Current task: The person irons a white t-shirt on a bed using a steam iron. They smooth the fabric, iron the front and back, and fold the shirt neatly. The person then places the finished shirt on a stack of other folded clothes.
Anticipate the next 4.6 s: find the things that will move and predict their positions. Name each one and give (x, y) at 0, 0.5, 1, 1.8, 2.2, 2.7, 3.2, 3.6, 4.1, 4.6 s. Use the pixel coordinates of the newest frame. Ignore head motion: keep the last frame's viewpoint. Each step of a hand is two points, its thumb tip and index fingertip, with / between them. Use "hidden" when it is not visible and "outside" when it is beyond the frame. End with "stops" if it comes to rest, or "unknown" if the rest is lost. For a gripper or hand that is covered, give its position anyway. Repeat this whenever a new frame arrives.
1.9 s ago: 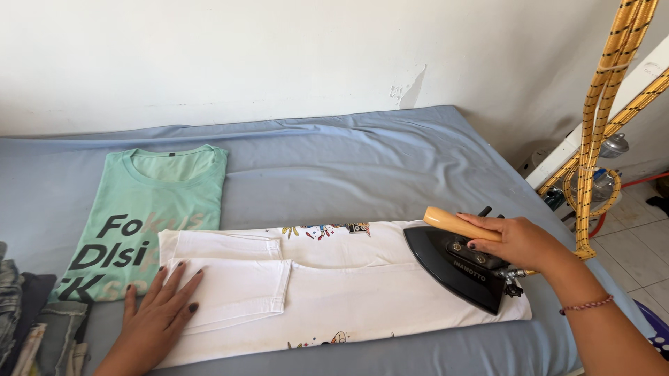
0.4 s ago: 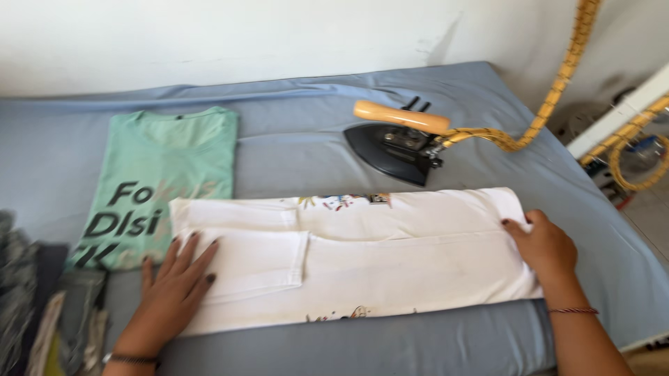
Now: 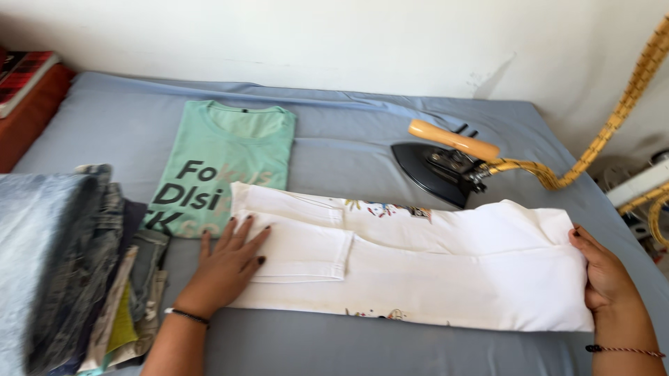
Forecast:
black steam iron with wooden handle: (441, 165) (441, 165) (441, 165) (441, 165) (441, 165) (441, 165) (446, 178) (466, 180) (422, 239) (417, 250)
white t-shirt with colorful print: (402, 261) (348, 253) (349, 259) (345, 259) (340, 256) (343, 258) (342, 264) (342, 264) (338, 263) (336, 257)
left hand: (261, 259)/(269, 227) (261, 257)/(269, 228) (268, 258)/(264, 229) (347, 283)/(324, 293) (352, 194)/(346, 195) (372, 227)/(374, 204) (365, 223)/(370, 199) (359, 221)/(361, 192) (355, 202)/(352, 196) (345, 200)/(350, 199)
right hand: (569, 233)/(561, 226) (402, 220)/(406, 190) (442, 213)/(446, 197) (487, 300)/(482, 294) (390, 239)/(410, 197) (411, 225)/(418, 194) (463, 167)/(471, 154) (489, 168)/(501, 153) (435, 225)/(426, 189) (430, 239)/(415, 200)

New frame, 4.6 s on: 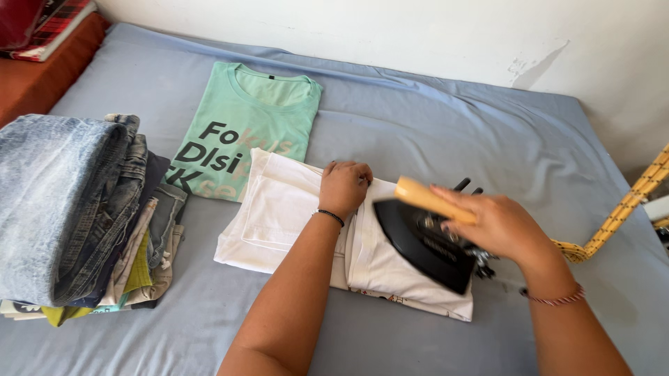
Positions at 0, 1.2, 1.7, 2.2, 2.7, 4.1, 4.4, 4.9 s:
black steam iron with wooden handle: (429, 238) (432, 291) (436, 229) (437, 263) (420, 280) (429, 217) (426, 223) (477, 310)
right hand: (444, 229)/(434, 188) (457, 299)/(432, 260) (452, 214)/(448, 176) (457, 264)/(440, 219) (440, 278)/(418, 244) (445, 198)/(439, 166) (448, 213)/(435, 176) (515, 313)/(494, 274)

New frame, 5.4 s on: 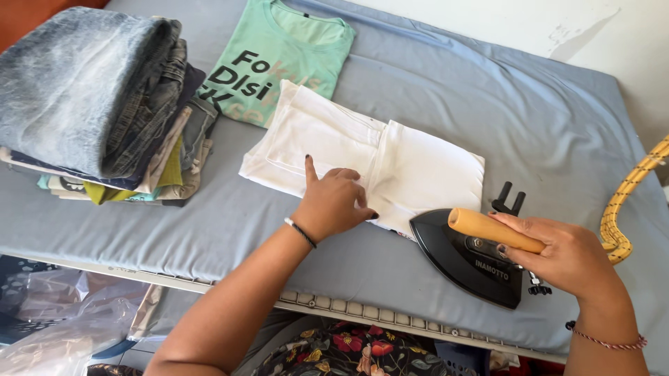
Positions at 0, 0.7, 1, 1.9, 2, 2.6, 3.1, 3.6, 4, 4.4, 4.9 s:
black steam iron with wooden handle: (473, 254) (442, 231) (418, 219) (426, 179) (421, 165) (448, 222) (456, 155) (467, 219) (468, 229) (469, 165) (474, 255)
left hand: (373, 216)/(359, 213) (364, 219)/(358, 222) (360, 216)/(356, 221) (363, 219)/(360, 221) (371, 214)/(376, 182) (372, 232)/(381, 186) (369, 236)/(379, 187) (369, 240)/(382, 190) (369, 241)/(384, 189) (369, 241)/(383, 191) (377, 196)/(383, 176)
right hand: (505, 251)/(499, 212) (471, 227)/(460, 191) (446, 214)/(430, 177) (452, 165)/(453, 129) (444, 150)/(447, 115) (475, 219)/(473, 177) (479, 140)/(483, 107) (495, 215)/(494, 176) (501, 225)/(499, 189) (486, 151)/(488, 117) (488, 255)/(472, 218)

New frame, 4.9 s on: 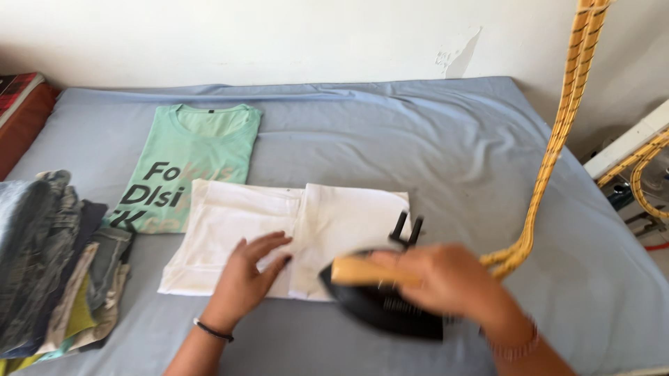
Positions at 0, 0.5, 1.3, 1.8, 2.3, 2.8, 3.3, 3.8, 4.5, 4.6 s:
black steam iron with wooden handle: (387, 292) (376, 304) (368, 304) (370, 303) (399, 260) (397, 242) (356, 205) (424, 212) (500, 232) (500, 232)
left hand: (289, 258)/(291, 237) (410, 185)/(395, 187) (406, 188)/(407, 189) (341, 206)/(343, 186) (303, 221)/(308, 199) (304, 221)/(305, 198) (306, 224)/(299, 195) (296, 215)/(297, 195) (360, 198)/(359, 171) (382, 197)/(379, 176)
right hand: (403, 287)/(373, 256) (400, 312)/(375, 279) (403, 318)/(368, 278) (400, 314)/(364, 271) (402, 244)/(393, 207) (397, 232)/(387, 201) (360, 180)/(351, 154) (434, 197)/(429, 165) (393, 304)/(393, 289) (394, 299)/(397, 290)

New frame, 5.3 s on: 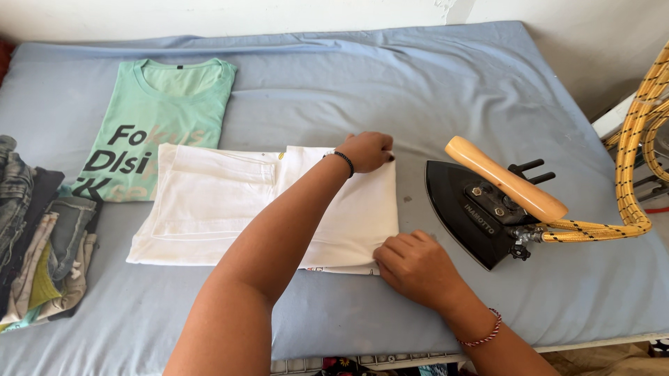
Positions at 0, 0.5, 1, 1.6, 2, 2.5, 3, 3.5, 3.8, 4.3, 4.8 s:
white t-shirt with colorful print: (274, 209) (279, 210) (287, 210) (292, 206) (304, 202) (234, 188) (255, 184) (255, 183) (360, 195) (362, 202) (362, 201)
left hand: (392, 156)/(384, 157) (409, 161)/(398, 157) (381, 168)/(384, 145) (326, 252)/(311, 202) (312, 244)/(302, 199) (106, 126)/(178, 148) (192, 168)/(193, 157) (187, 176)/(180, 142) (268, 243)/(292, 208) (280, 187)/(285, 162) (288, 186)/(285, 183)
right hand: (382, 261)/(383, 258) (404, 266)/(408, 262) (402, 246)/(401, 239) (402, 216)/(419, 213) (403, 194)/(404, 186) (217, 130)/(218, 91) (281, 132)/(294, 119) (279, 189)/(288, 131) (387, 166)/(370, 120) (348, 285)/(350, 248) (361, 283)/(345, 263)

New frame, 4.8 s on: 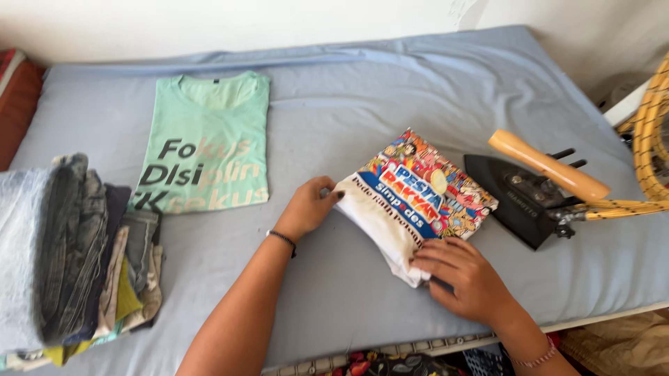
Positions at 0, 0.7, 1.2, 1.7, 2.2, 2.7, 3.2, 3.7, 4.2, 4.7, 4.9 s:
black steam iron with wooden handle: (523, 193) (523, 193) (523, 193) (515, 192) (522, 189) (446, 188) (442, 183) (403, 222) (386, 224) (385, 221) (375, 216)
white t-shirt with colorful print: (415, 204) (404, 207) (406, 208) (406, 208) (406, 208) (406, 208) (406, 208) (393, 194) (387, 186) (381, 179) (384, 181)
left hand: (342, 193)/(336, 191) (409, 218)/(391, 172) (399, 245)/(397, 182) (429, 288)/(431, 221) (419, 238)/(399, 181) (422, 237)/(391, 178) (407, 231)/(386, 172) (348, 177)/(343, 176) (341, 178)/(341, 180) (333, 185)/(332, 190) (332, 182)/(333, 186)
right hand: (432, 281)/(416, 263) (398, 191)/(408, 153) (435, 291)/(431, 225) (527, 177)/(529, 136) (557, 175)/(565, 133) (461, 165)/(448, 128) (458, 168)/(447, 127) (417, 205)/(401, 170) (397, 209)/(369, 170) (392, 204)/(366, 165) (378, 200)/(354, 164)

